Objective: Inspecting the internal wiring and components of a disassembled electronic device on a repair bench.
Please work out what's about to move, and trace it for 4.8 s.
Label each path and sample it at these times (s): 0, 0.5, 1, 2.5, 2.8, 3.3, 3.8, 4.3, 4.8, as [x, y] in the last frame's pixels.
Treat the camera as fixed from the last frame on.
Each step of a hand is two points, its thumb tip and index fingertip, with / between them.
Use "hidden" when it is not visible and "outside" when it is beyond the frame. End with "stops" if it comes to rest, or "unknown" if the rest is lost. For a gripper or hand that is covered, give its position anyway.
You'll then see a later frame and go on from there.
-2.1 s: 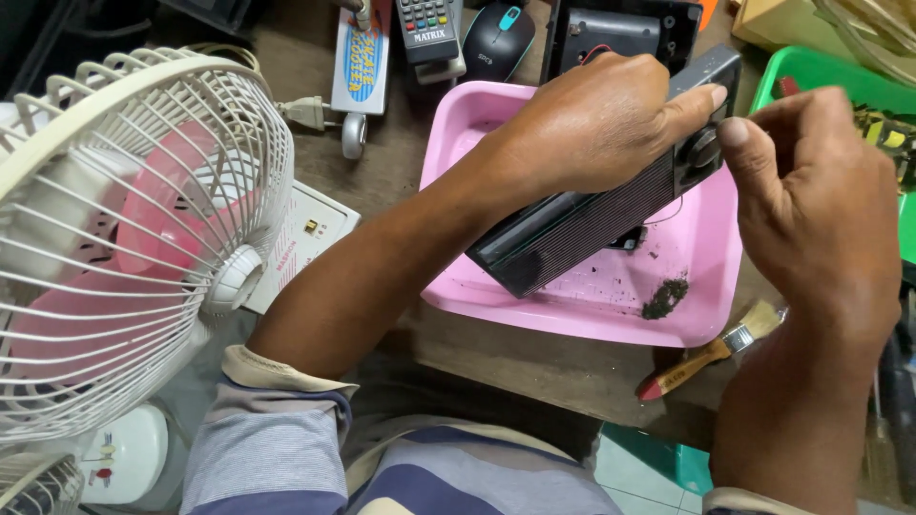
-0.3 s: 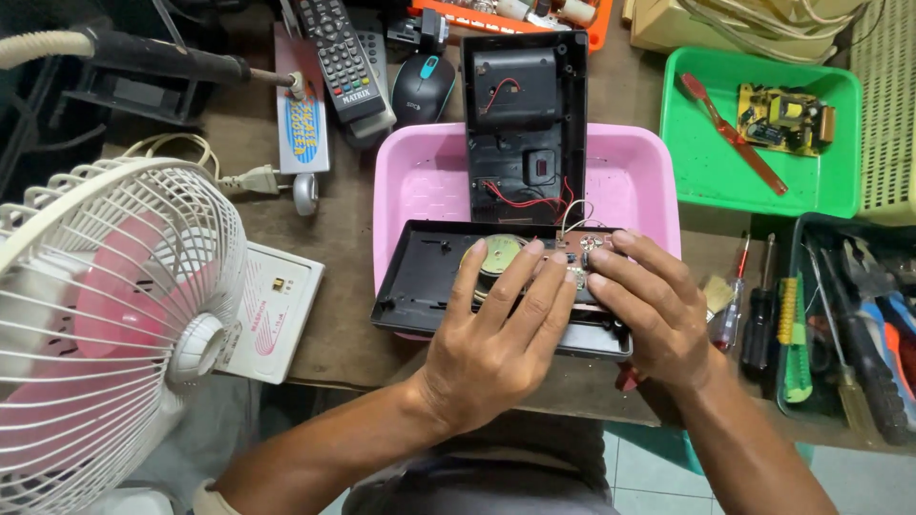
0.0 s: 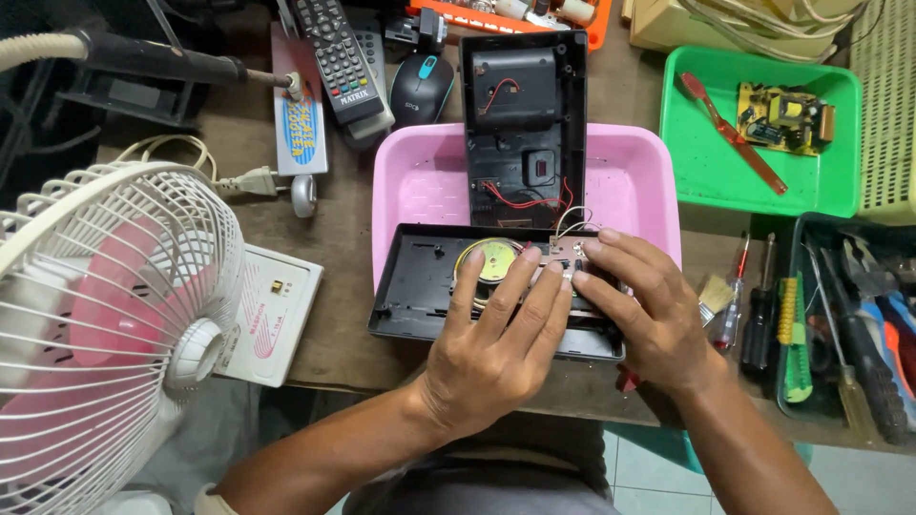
black radio front half with circuit board and speaker: [501, 290] [503, 288] [510, 276] [535, 251] [539, 251] [539, 253] stops
left hand: [553, 301]/[569, 289] [578, 365]/[537, 284] [418, 291]/[404, 265] [583, 217]/[560, 184] [586, 202]/[565, 167] [585, 221]/[567, 177] [586, 229]/[571, 183] [586, 232]/[575, 181] [582, 236]/[576, 187]
right hand: [606, 306]/[580, 278] [600, 306]/[576, 280] [580, 324]/[590, 273] [617, 201]/[615, 185] [599, 193]/[591, 181] [597, 197]/[580, 196] [597, 215]/[588, 202] [587, 220]/[578, 195] [581, 223]/[584, 191]

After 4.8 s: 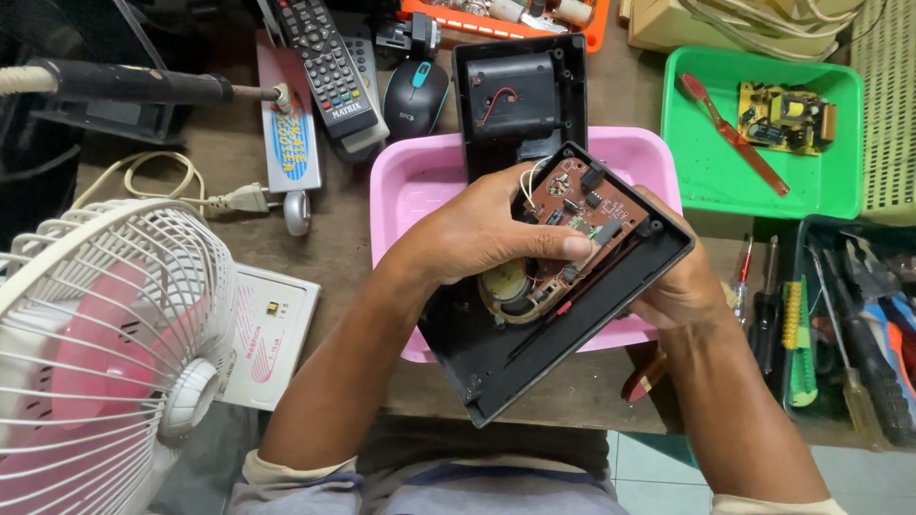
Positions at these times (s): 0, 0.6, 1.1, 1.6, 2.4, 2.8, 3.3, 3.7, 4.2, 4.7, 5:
left hand: [594, 258]/[584, 202] [596, 255]/[588, 198] [592, 254]/[585, 198] [593, 255]/[586, 199] [595, 252]/[586, 202] [596, 251]/[586, 201] [598, 252]/[587, 202] [605, 251]/[591, 201] [603, 255]/[588, 206] [608, 249]/[586, 204] [603, 228]/[559, 189]
right hand: [591, 242]/[593, 209] [582, 229]/[570, 199] [594, 232]/[593, 208] [609, 243]/[617, 222] [612, 243]/[606, 239] [614, 237]/[596, 244] [626, 224]/[597, 245] [615, 215]/[585, 235] [619, 211]/[585, 231] [614, 201]/[579, 218] [622, 200]/[595, 216]

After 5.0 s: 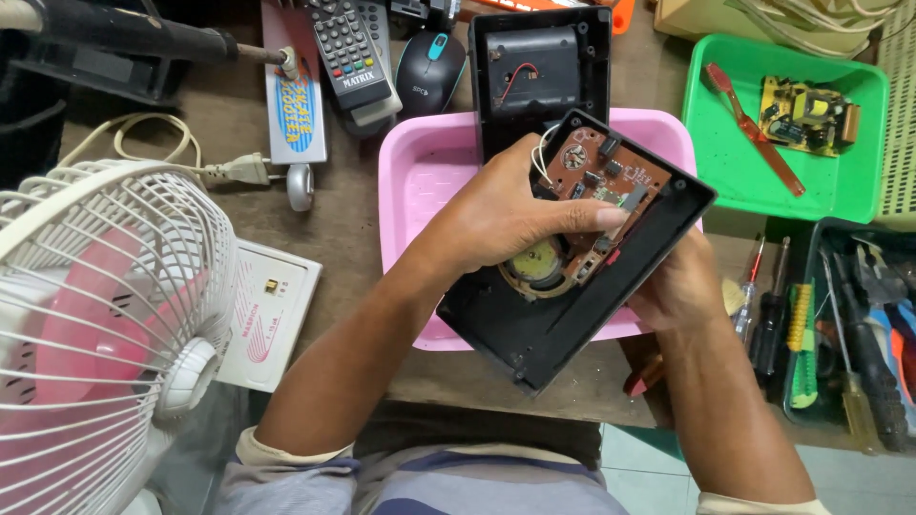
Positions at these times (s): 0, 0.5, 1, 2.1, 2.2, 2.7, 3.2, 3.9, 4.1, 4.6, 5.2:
black radio front half with circuit board and speaker: [571, 255] [569, 229] [565, 228] [572, 242] [575, 247] [575, 257] [574, 259] [575, 262] [575, 261] [574, 267] [560, 283]
left hand: [634, 218]/[583, 175] [611, 183]/[578, 141] [607, 185]/[569, 138] [615, 197]/[589, 150] [619, 201]/[604, 158] [624, 226]/[611, 172] [623, 229]/[612, 173] [619, 227]/[612, 179] [618, 225]/[616, 177] [616, 228]/[615, 180] [590, 180]/[605, 175]
right hand: [647, 190]/[618, 205] [618, 242]/[635, 221] [614, 224]/[619, 220] [692, 162]/[671, 163] [629, 192]/[606, 161] [614, 221]/[583, 166] [623, 223]/[592, 168] [622, 226]/[594, 162] [622, 224]/[601, 167] [617, 229]/[590, 159] [633, 210]/[645, 188]

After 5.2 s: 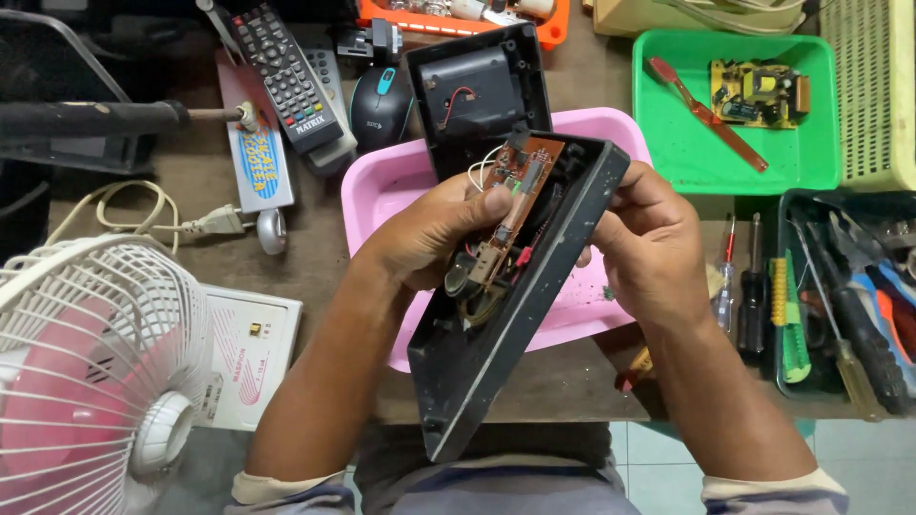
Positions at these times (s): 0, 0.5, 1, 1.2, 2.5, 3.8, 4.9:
left hand: [518, 194]/[542, 185] [533, 215]/[551, 186] [545, 229]/[554, 192] [548, 233]/[560, 192] [556, 241]/[559, 198] stops
right hand: [577, 213]/[585, 191] [582, 216]/[584, 211] [581, 222]/[579, 231] [577, 220]/[578, 233] [574, 214]/[576, 224] [577, 229]/[583, 244] [553, 221]/[561, 239]

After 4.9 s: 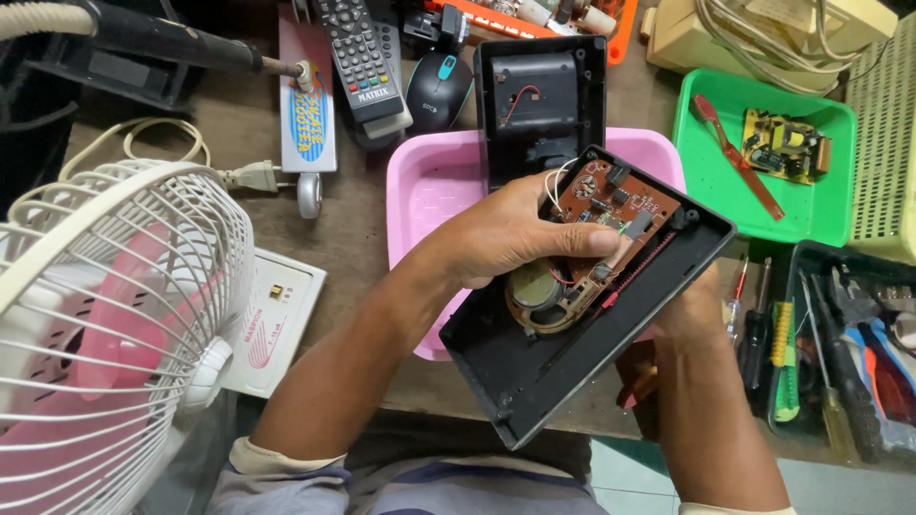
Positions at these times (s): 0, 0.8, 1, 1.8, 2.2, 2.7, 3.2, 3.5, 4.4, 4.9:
black radio front half with circuit board and speaker: [580, 292] [518, 236] [502, 209] [493, 191] [489, 193] [498, 199] [548, 237] [566, 269] [575, 293] [563, 273]
left hand: [618, 247]/[619, 209] [534, 133]/[581, 193] [513, 115]/[588, 185] [510, 155]/[565, 183] [503, 153]/[557, 185] [508, 127]/[569, 178] [559, 138]/[588, 203] [597, 174]/[602, 185] [638, 225]/[581, 197] [632, 209]/[567, 181]
right hand: [616, 229]/[619, 248] [616, 152]/[593, 173] [614, 124]/[595, 164] [593, 138]/[612, 109] [595, 144]/[614, 105] [594, 145]/[605, 137] [627, 157]/[597, 159] [639, 183]/[601, 177] [634, 205]/[614, 243] [685, 171]/[611, 176]

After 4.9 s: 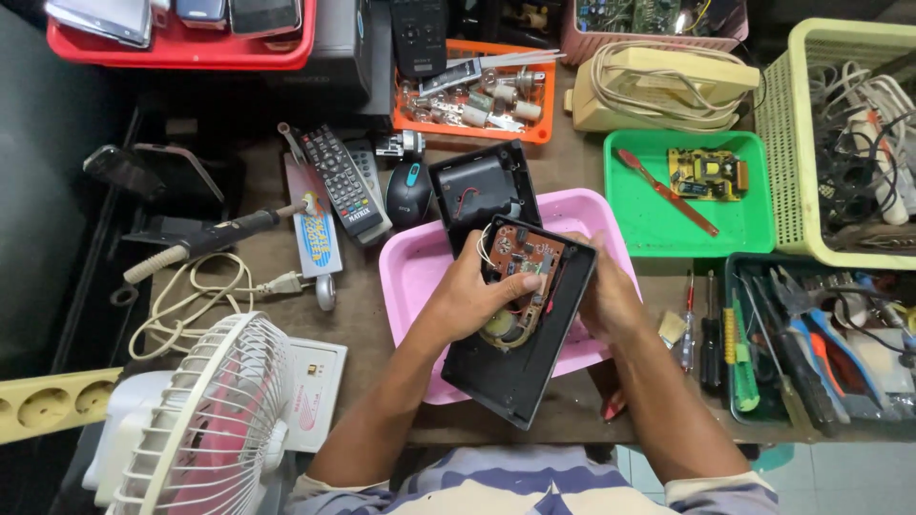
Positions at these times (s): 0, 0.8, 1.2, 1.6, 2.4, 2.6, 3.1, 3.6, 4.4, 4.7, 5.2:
black radio front half with circuit board and speaker: [518, 320] [516, 312] [518, 314] [519, 312] [542, 333] [554, 348] [536, 368] [525, 377] [518, 367] [504, 345] [500, 342]
left hand: [546, 275]/[509, 252] [532, 259]/[501, 250] [536, 262]/[503, 253] [533, 259]/[502, 250] [501, 276]/[504, 266] [475, 335]/[464, 313] [439, 363]/[452, 351] [455, 304]/[443, 287] [463, 244]/[451, 217] [465, 232]/[449, 201] [464, 236]/[445, 207]
right hand: [596, 229]/[548, 237] [557, 286]/[569, 220] [551, 286]/[564, 219] [553, 273]/[555, 215] [604, 286]/[602, 260] [624, 311]/[623, 289] [619, 360]/[625, 330] [610, 387]/[612, 354] [601, 379]/[602, 348] [585, 365]/[589, 333] [578, 358]/[583, 320]

